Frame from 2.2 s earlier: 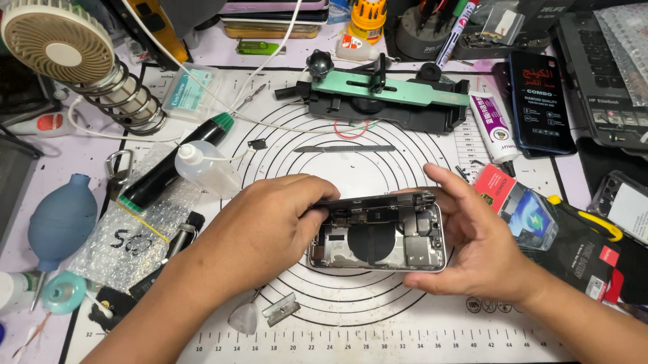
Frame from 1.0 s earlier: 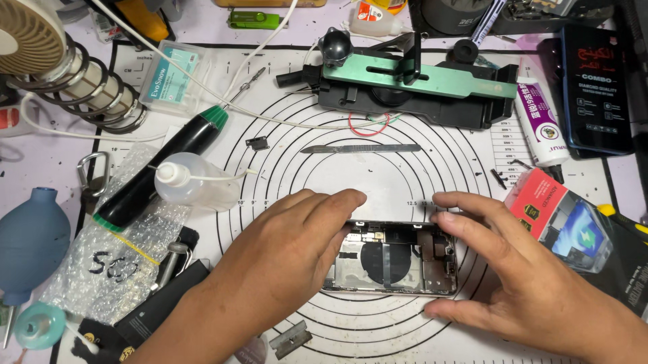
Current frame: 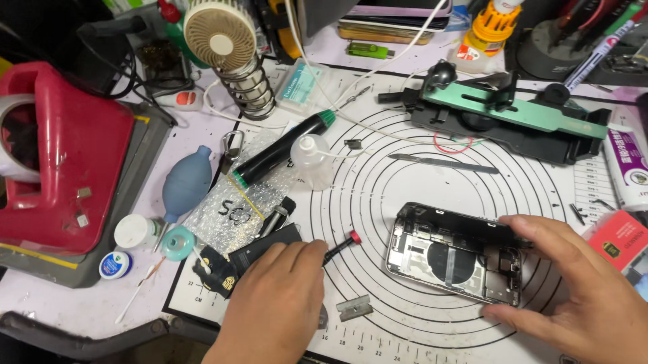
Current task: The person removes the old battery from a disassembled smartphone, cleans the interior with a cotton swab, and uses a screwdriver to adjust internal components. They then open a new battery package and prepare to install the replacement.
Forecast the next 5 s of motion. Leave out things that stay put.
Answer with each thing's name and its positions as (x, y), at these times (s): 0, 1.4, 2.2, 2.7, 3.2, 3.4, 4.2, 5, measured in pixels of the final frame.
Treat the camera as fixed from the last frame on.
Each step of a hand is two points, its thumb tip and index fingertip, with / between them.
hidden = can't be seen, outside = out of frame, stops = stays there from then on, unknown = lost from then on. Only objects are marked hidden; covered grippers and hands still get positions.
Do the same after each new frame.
black and green electric screwdriver: (281, 150) (290, 137) (128, 218) (227, 281) (354, 308) (473, 363) outside outside
metal razor blade: (354, 307) (354, 307) (354, 307) (354, 307) (354, 307) (354, 307) (371, 307) outside
flat black phone battery: (263, 251) (301, 245) stops
left hand: (317, 276)/(320, 248) (280, 159)/(284, 130) (122, 213)/(155, 199) (222, 317)/(247, 284) (355, 328)/(364, 294) outside/(464, 332) (360, 309)/(353, 296) (450, 338)/(441, 345)
right hand: (495, 313)/(518, 221) (485, 313)/(495, 217) (484, 318)/(492, 209) (501, 288)/(492, 256) (484, 317)/(483, 264) (555, 361)/(509, 296) (467, 351)/(430, 343) outside/(425, 362)

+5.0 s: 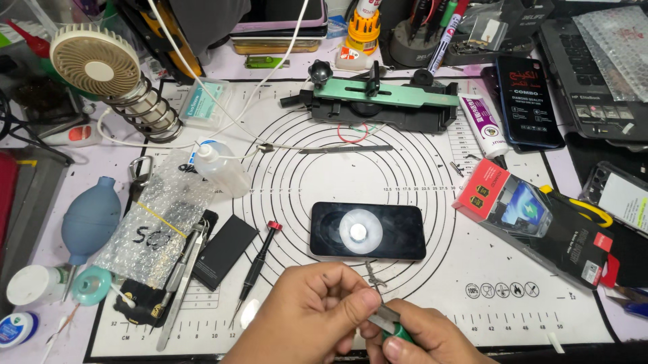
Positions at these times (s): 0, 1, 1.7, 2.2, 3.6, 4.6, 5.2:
black and green electric screwdriver: (398, 339) hidden hidden hidden hidden hidden outside
metal razor blade: (383, 318) (401, 342) (413, 349) (407, 349) (410, 349) (408, 351) (413, 355)
left hand: (372, 300)/(370, 310) (377, 351)/outside (392, 352)/outside (386, 354)/outside (392, 358)/outside (388, 359)/outside (392, 359)/outside
right hand: (390, 342)/(370, 334) (393, 357)/(374, 360) outside outside (414, 359)/outside (426, 357)/outside (442, 351)/outside

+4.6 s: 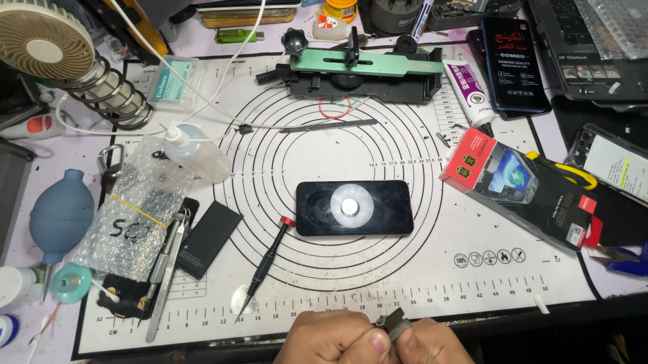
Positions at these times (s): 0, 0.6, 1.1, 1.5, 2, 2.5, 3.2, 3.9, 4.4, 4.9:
black and green electric screwdriver: hidden (407, 351) (405, 342) (403, 334) (387, 327) (359, 324) (338, 327) (363, 320) (315, 298) (274, 263)
metal razor blade: (396, 325) (401, 329) (404, 307) (241, 270) (197, 283) (197, 283) (197, 283) (197, 283) (197, 283) hidden
left hand: (380, 332)/(366, 363) (383, 332)/outside (373, 307)/(377, 345) (238, 280)/(241, 297) (315, 292)/(322, 302) (367, 305)/(360, 281) (339, 301)/(329, 275) (363, 300)/(346, 268) (333, 305)/(318, 267) (274, 285)/(261, 251)
right hand: (417, 326)/outside (432, 320)/(388, 348) (409, 321)/(413, 363) (411, 301)/(403, 354) (412, 270)/(380, 283) (392, 284)/(365, 251) (416, 285)/(408, 282) (426, 266)/(417, 269) (470, 256)/(461, 247) (501, 267)/(478, 256)

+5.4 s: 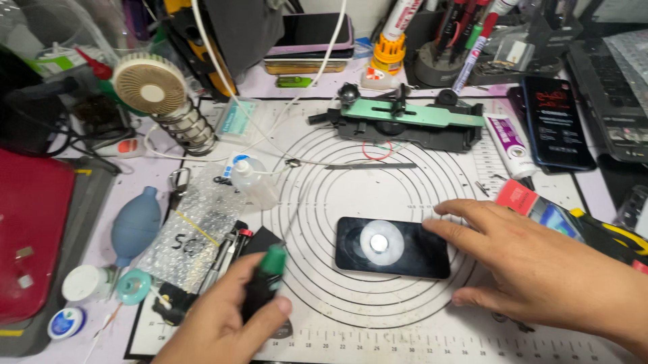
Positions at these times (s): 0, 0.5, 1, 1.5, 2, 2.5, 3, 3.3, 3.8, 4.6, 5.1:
black and green electric screwdriver: (259, 293) (318, 253) (309, 250) (306, 250) (302, 247) (310, 268) (264, 280) (257, 283) (256, 281) (264, 280) (268, 280)
left hand: (286, 304)/(279, 262) (337, 246)/(357, 196) (320, 255)/(333, 214) (319, 260)/(332, 212) (313, 252)/(323, 189) (327, 288)/(345, 234) (314, 306)/(331, 269) (303, 313)/(325, 275) (302, 317)/(324, 279) (310, 311)/(332, 275) (311, 311)/(333, 275)
right hand: (456, 300)/(429, 224) (440, 293)/(421, 225) (423, 293)/(413, 222) (437, 270)/(423, 224) (451, 237)/(436, 212) (439, 250)/(425, 197) (428, 303)/(428, 201) stops

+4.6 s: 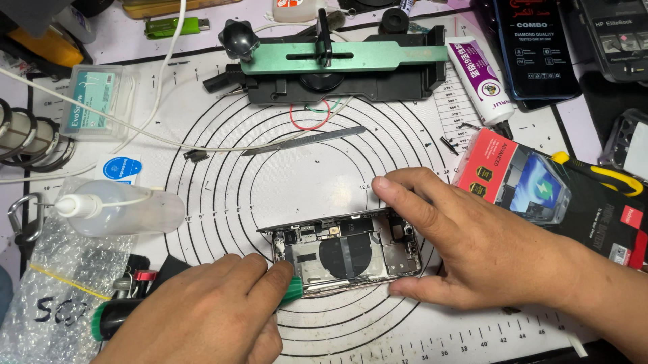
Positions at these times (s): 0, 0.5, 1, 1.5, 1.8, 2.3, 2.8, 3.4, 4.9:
black and green electric screwdriver: (194, 305) (199, 304) (202, 303) (203, 303) (197, 305) (196, 303) (198, 301) (198, 299) (119, 334)
left hand: (262, 325)/(282, 273) (262, 325)/(283, 273) (266, 324)/(283, 273) (268, 320)/(284, 272) (264, 317)/(275, 267) (267, 314)/(276, 263) (265, 311)/(276, 262) (269, 313)/(274, 263) (208, 347)/(221, 290)

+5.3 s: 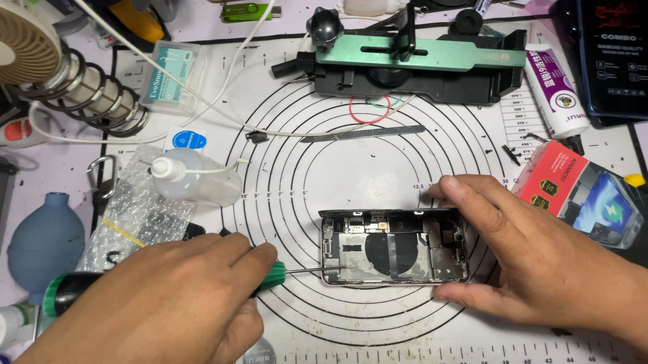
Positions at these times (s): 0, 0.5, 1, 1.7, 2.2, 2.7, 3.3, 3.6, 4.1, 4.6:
black and green electric screwdriver: (164, 286) (178, 287) (183, 285) (189, 285) (192, 284) (192, 285) (196, 284) (201, 284) (178, 282) (175, 279)
left hand: (236, 316)/(247, 280) (245, 317)/(260, 279) (242, 314)/(261, 281) (249, 314)/(269, 278) (253, 312)/(272, 278) (257, 314)/(272, 278) (259, 314)/(276, 278) (258, 314)/(277, 278) (253, 311)/(264, 272) (253, 311)/(259, 270)

